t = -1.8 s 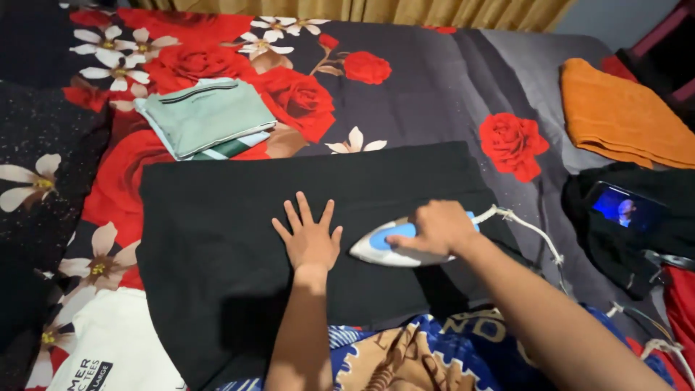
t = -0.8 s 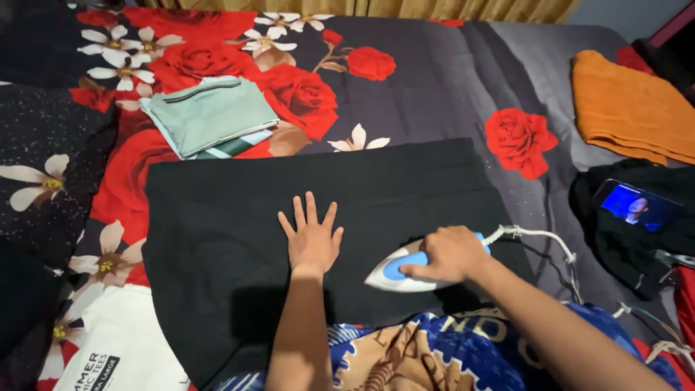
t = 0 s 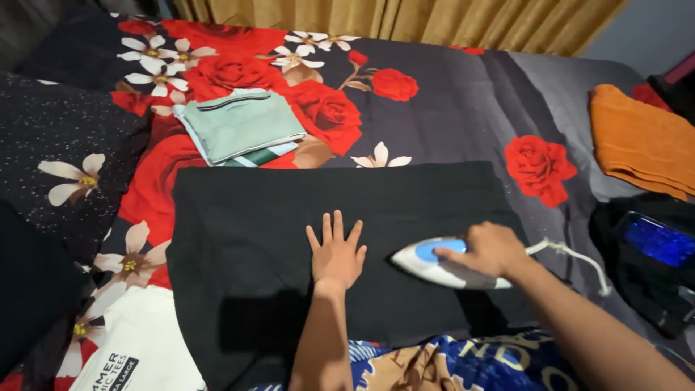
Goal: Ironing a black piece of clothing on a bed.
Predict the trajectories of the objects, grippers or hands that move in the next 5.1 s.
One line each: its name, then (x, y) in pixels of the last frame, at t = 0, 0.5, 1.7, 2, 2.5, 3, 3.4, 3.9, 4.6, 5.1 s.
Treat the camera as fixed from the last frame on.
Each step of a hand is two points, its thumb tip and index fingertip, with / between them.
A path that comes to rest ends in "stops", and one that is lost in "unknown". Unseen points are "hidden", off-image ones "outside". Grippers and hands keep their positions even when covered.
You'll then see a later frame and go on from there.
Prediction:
white and blue clothes iron: (454, 263) (464, 262) (467, 253) (466, 262) (480, 292) (480, 272) (483, 245) (496, 274) (492, 263) (477, 257)
left hand: (363, 248)/(358, 221) (361, 249)/(355, 222) (357, 246)/(347, 217) stops
right hand: (438, 256)/(462, 254) (446, 250)/(480, 254) (451, 248)/(490, 253) (448, 251)/(484, 257) (456, 293)/(480, 282) (465, 271)/(497, 267) (464, 240)/(499, 243) (476, 275)/(499, 267) (470, 271)/(506, 260) (455, 255)/(480, 249)

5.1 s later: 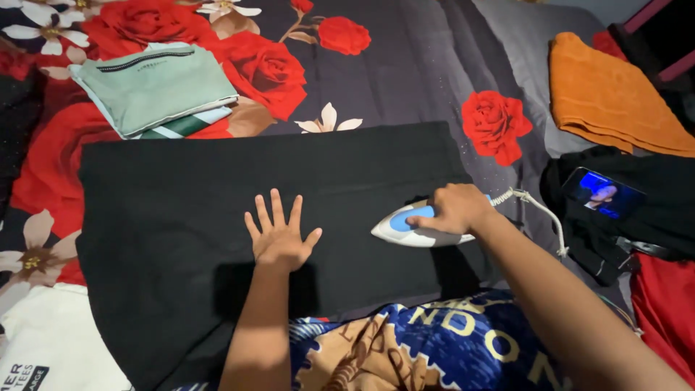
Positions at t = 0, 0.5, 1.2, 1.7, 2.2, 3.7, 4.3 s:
white and blue clothes iron: (431, 224) (446, 248) (452, 259) (443, 252) (390, 205) (386, 241) (374, 237)
left hand: (318, 230)/(297, 195) (319, 230)/(297, 196) (319, 229)/(298, 195) (319, 229)/(298, 195) (320, 229)/(297, 195) (307, 227)/(298, 190) (296, 221)/(282, 187)
right hand: (409, 224)/(435, 215) (427, 255)/(454, 246) (429, 266)/(451, 249) (422, 260)/(438, 238) (372, 209)/(393, 196) (363, 262)/(389, 228) (345, 254)/(376, 229)

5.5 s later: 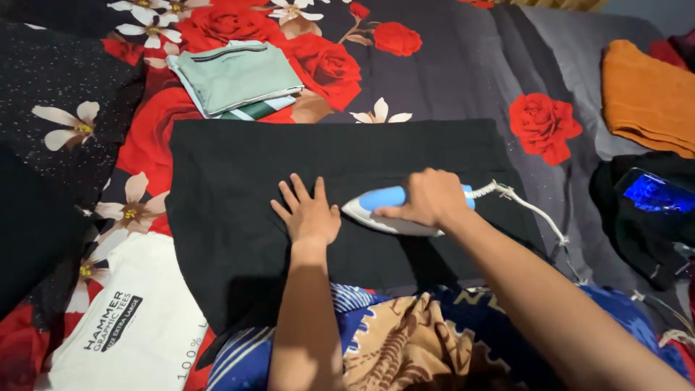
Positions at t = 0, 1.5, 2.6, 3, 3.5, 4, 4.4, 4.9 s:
white and blue clothes iron: (406, 209) (401, 256) (398, 222) (402, 243) (405, 253) (406, 225) (383, 207) (386, 224)
left hand: (335, 209)/(318, 179) (337, 220)/(325, 186) (333, 202)/(317, 171) (336, 206)/(321, 172) (338, 207)/(324, 172) (326, 195)/(306, 163) (311, 192)/(300, 165) (323, 202)/(311, 172)
right hand: (376, 219)/(421, 202) (373, 275)/(412, 251) (371, 236)/(406, 219) (374, 262)/(413, 239) (378, 275)/(416, 251) (380, 240)/(409, 218) (353, 212)/(397, 198) (356, 236)/(392, 217)

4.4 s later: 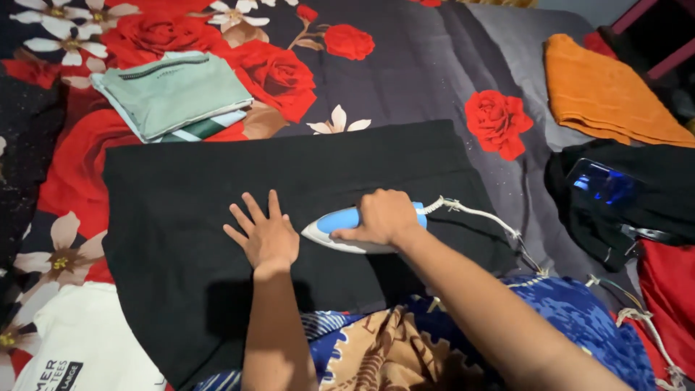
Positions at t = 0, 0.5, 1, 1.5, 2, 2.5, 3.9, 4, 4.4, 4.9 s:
white and blue clothes iron: (364, 229) (369, 246) (384, 278) (393, 254) (378, 227) (383, 241) (398, 232) (403, 233) (401, 253) (369, 197)
left hand: (286, 219)/(270, 191) (299, 228)/(283, 197) (309, 237)/(293, 205) (309, 234)/(291, 203) (304, 232)/(285, 202) (318, 241)/(290, 207) (312, 231)/(287, 197) (313, 232)/(288, 196) (316, 234)/(297, 195) (305, 206)/(284, 177)
right hand: (334, 238)/(376, 217) (340, 264)/(374, 238) (361, 309)/(391, 272) (371, 277)/(397, 245) (349, 238)/(391, 219) (357, 260)/(380, 231) (371, 247)/(405, 226) (374, 243)/(412, 226) (376, 270)/(405, 247) (353, 185)/(371, 181)

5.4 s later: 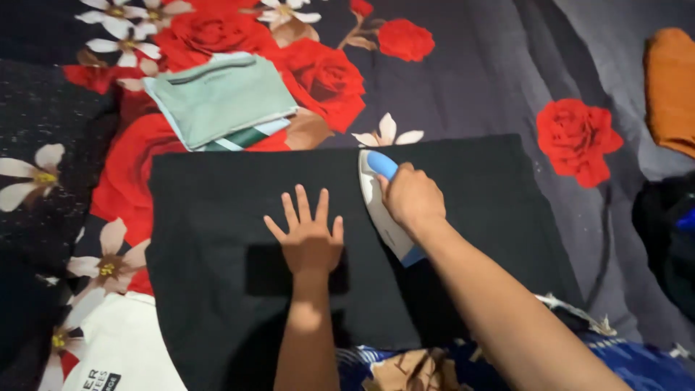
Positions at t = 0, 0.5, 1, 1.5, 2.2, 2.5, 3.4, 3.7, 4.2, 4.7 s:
white and blue clothes iron: (393, 206) (439, 203) (497, 207) (538, 212) (417, 206) (376, 215) (465, 220) (470, 221) (475, 228) (476, 234)
right hand: (379, 180)/(403, 184) (430, 171)/(453, 175) (491, 173)/(516, 178) (534, 177)/(560, 189) (402, 178)/(432, 179) (357, 190)/(386, 192) (459, 191)/(486, 196) (463, 190)/(491, 196) (468, 201)/(494, 206) (466, 208)/(490, 212)

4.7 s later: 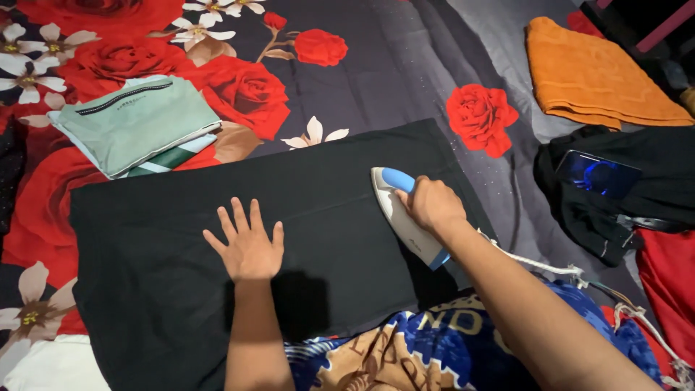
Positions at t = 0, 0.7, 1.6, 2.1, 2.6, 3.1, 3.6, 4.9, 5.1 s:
white and blue clothes iron: (410, 215) (411, 220) (411, 232) (414, 238) (424, 248) (428, 261) (412, 244) (304, 221) (323, 220)
left hand: (278, 225)/(251, 200) (278, 225)/(251, 201) (305, 241)/(291, 211) (311, 252)/(296, 220) (324, 270)/(307, 235) (332, 282)/(308, 246) (369, 257)/(359, 260) (306, 215)/(280, 206) (323, 212)/(300, 202)
right hand: (397, 193)/(420, 194) (397, 212)/(420, 201) (398, 232)/(419, 217) (400, 242)/(420, 224) (412, 255)/(422, 235) (420, 273)/(422, 254) (407, 243)/(412, 227) (397, 205)/(397, 170) (400, 207)/(401, 172)

